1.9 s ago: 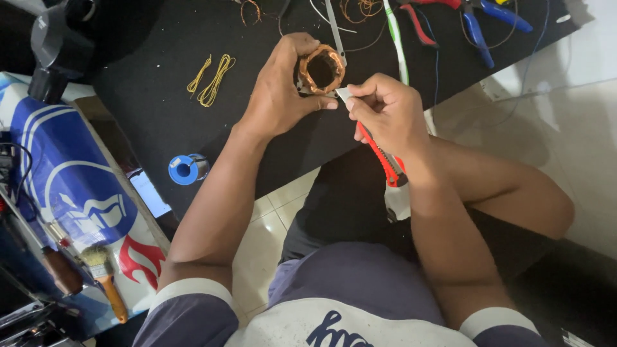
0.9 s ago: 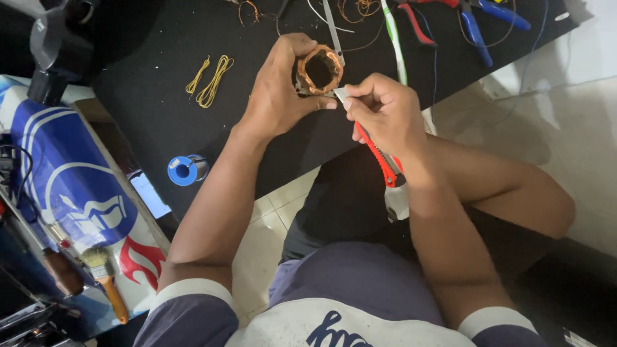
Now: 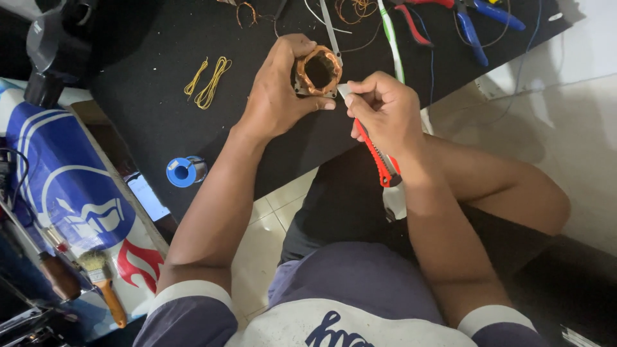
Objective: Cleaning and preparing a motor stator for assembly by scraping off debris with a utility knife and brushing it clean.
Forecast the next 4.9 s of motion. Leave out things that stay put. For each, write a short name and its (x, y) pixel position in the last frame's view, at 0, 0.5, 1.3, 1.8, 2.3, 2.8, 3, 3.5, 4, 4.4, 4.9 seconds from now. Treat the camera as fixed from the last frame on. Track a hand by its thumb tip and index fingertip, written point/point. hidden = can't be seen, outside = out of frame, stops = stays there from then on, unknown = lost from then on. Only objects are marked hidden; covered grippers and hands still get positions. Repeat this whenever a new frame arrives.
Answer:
left hand: (327, 108)/(312, 48) (327, 108)/(312, 48) (326, 108)/(312, 48) (326, 107)/(313, 45) (324, 105)/(318, 42) (321, 106)/(320, 41) (318, 104)/(319, 43) (315, 104)/(322, 43) stops
right hand: (349, 103)/(350, 98) (349, 104)/(351, 99) (352, 104)/(354, 100) (351, 103)/(353, 97) (358, 94)/(364, 84) (355, 97)/(361, 86) (354, 97)/(360, 88) (347, 102)/(348, 97) (346, 103)/(348, 97) (347, 99)/(349, 93) (348, 98)/(351, 91)

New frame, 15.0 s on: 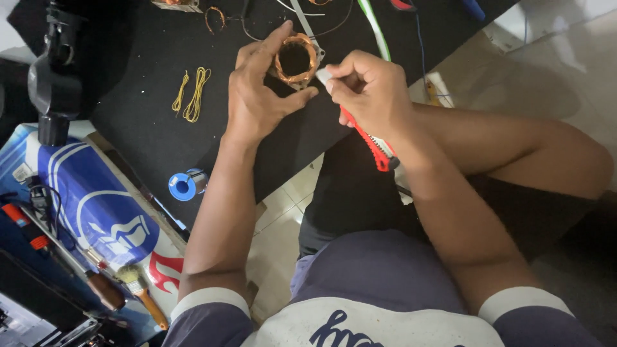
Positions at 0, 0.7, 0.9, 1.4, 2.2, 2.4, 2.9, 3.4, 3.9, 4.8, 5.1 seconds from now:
left hand: (308, 99)/(286, 26) (317, 101)/(287, 27) (317, 102)/(286, 27) (318, 100)/(285, 27) (313, 99)/(287, 27) (315, 97)/(284, 26) (307, 93)/(280, 22) (294, 94)/(277, 23) (306, 95)/(286, 30) (307, 89)/(267, 23) (305, 90)/(269, 27)

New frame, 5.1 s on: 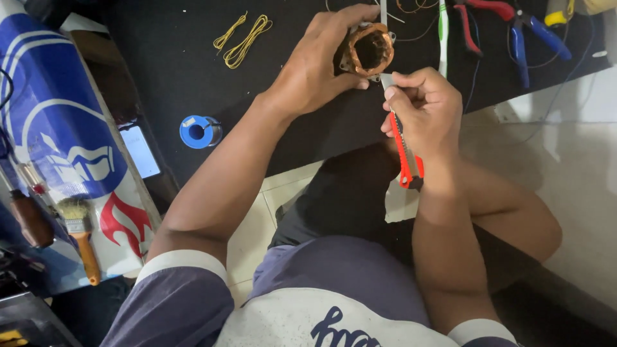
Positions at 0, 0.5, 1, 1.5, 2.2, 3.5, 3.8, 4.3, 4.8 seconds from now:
left hand: (358, 86)/(370, 10) (362, 81)/(371, 1) (367, 83)/outside (363, 84)/outside (363, 83)/(375, 3) (367, 77)/(365, 3) (368, 78)/(365, 2) (370, 80)/(371, 5) (368, 79)/(370, 3)

